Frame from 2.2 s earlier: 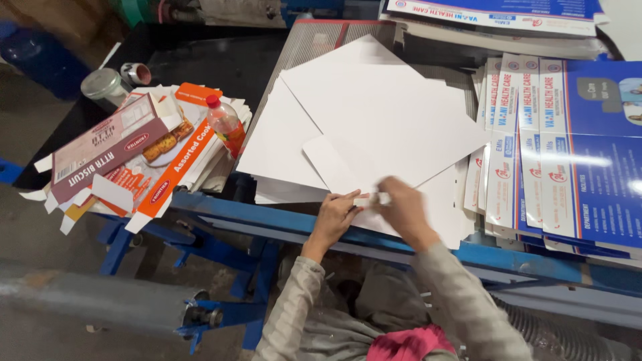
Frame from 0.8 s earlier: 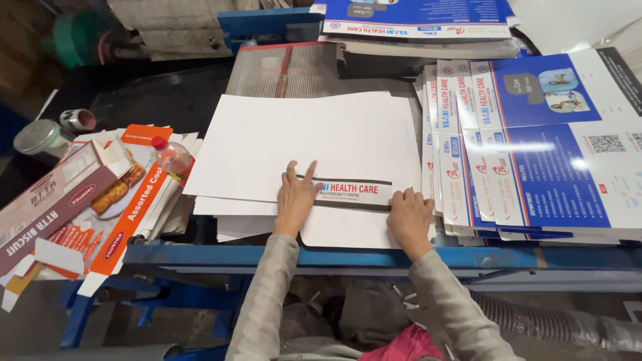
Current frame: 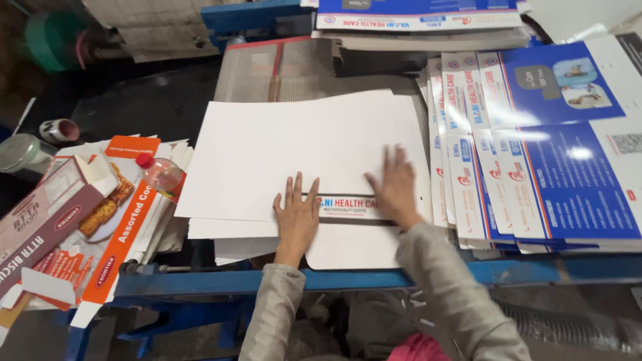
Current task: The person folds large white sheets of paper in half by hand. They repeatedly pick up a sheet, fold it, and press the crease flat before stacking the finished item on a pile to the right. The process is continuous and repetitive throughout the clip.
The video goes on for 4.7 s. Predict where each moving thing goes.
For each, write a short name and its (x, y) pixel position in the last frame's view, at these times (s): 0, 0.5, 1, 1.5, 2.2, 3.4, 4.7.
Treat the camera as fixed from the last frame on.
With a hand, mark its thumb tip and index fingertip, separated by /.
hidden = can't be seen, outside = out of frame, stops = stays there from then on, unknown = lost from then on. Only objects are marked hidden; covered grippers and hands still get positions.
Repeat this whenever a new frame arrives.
white folder sheet with blue printed side: (303, 160) (354, 178) (370, 183) (345, 201) (361, 226) (609, 194) (609, 194)
white folder sheet with blue printed side: hidden hidden hidden (329, 211) (329, 211) (313, 185) (301, 181)
left hand: (319, 200)/(317, 181) (321, 197)/(314, 178) (351, 256)/(356, 245) (381, 258)/(384, 245) (314, 230)/(315, 225) (339, 290)/(327, 220) (321, 216)/(303, 204)
right hand: (363, 175)/(386, 147) (364, 296)/(365, 259) (361, 262)/(361, 252) (383, 250)/(384, 251) (455, 302)/(457, 272) (464, 261)/(482, 193) (402, 212)/(402, 210)

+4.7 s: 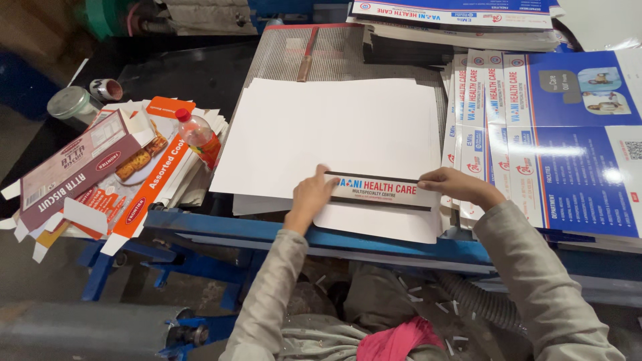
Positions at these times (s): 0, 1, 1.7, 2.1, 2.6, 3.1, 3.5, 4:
white folder sheet with blue printed side: (326, 143) (340, 138) (360, 132) (353, 128) (355, 126) (354, 127) (350, 119) (343, 120)
left hand: (339, 180)/(324, 170) (334, 173)/(316, 164) (305, 166)/(277, 161) (327, 209)/(326, 197) (331, 213)/(311, 189) (340, 218)/(327, 189) (336, 196)/(328, 192) (339, 196)/(334, 197)
right hand: (416, 185)/(417, 185) (408, 181)/(421, 161) (367, 225)/(353, 219) (335, 209)/(335, 206) (342, 209)/(340, 201) (341, 204)/(346, 203) (342, 199)/(342, 192) (344, 197)/(347, 197)

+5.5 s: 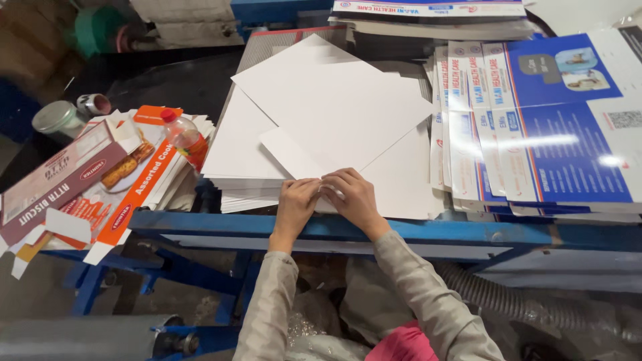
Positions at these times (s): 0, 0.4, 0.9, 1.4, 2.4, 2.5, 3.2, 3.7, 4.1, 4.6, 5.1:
white folder sheet with blue printed side: (329, 108) (334, 114) (332, 112) (330, 114) (331, 113) (328, 112) (324, 120) (322, 131) (318, 133) (322, 128) (322, 128)
small white tape backing strip: hidden hidden hidden (320, 187) (364, 178) (408, 237) hidden hidden hidden hidden hidden
left hand: (322, 191)/(323, 183) (320, 190)/(324, 182) (322, 189)/(322, 187) (320, 192)/(323, 187) (323, 190)/(322, 184) (322, 188)/(321, 181) (322, 195)/(321, 189) (309, 172)/(290, 150) (321, 174)/(317, 152) (358, 174)/(355, 149) (357, 170)/(352, 150)
right hand: (325, 191)/(326, 184) (333, 188)/(330, 179) (327, 188)/(325, 183) (325, 188)/(326, 187) (362, 183)/(369, 179) (420, 232)/(417, 229) (340, 195)/(340, 191) (409, 196)/(413, 195) (415, 185)/(420, 189) (327, 175)/(327, 153) (388, 143)/(396, 129)

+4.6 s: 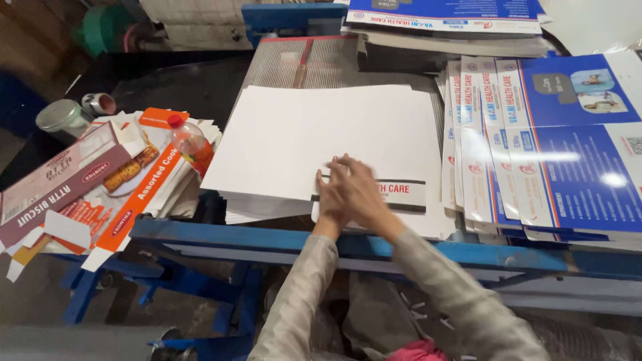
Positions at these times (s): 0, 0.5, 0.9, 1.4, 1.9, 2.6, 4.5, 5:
white folder sheet with blue printed side: (326, 142) (325, 142) (328, 144) (326, 148) (330, 150) (336, 144) (424, 89) (520, 119)
left hand: (362, 190)/(359, 164) (361, 185)/(356, 165) (404, 196)/(396, 160) (344, 166)/(326, 151) (385, 180)/(372, 160) (385, 178)/(375, 158) (250, 181)/(250, 176) (282, 171)/(285, 171)
right hand: (330, 192)/(331, 169) (393, 158)/(401, 144) (397, 162)/(404, 145) (386, 182)/(381, 155) (396, 158)/(396, 132) (385, 169)/(399, 147) (608, 84)/(601, 75) unknown

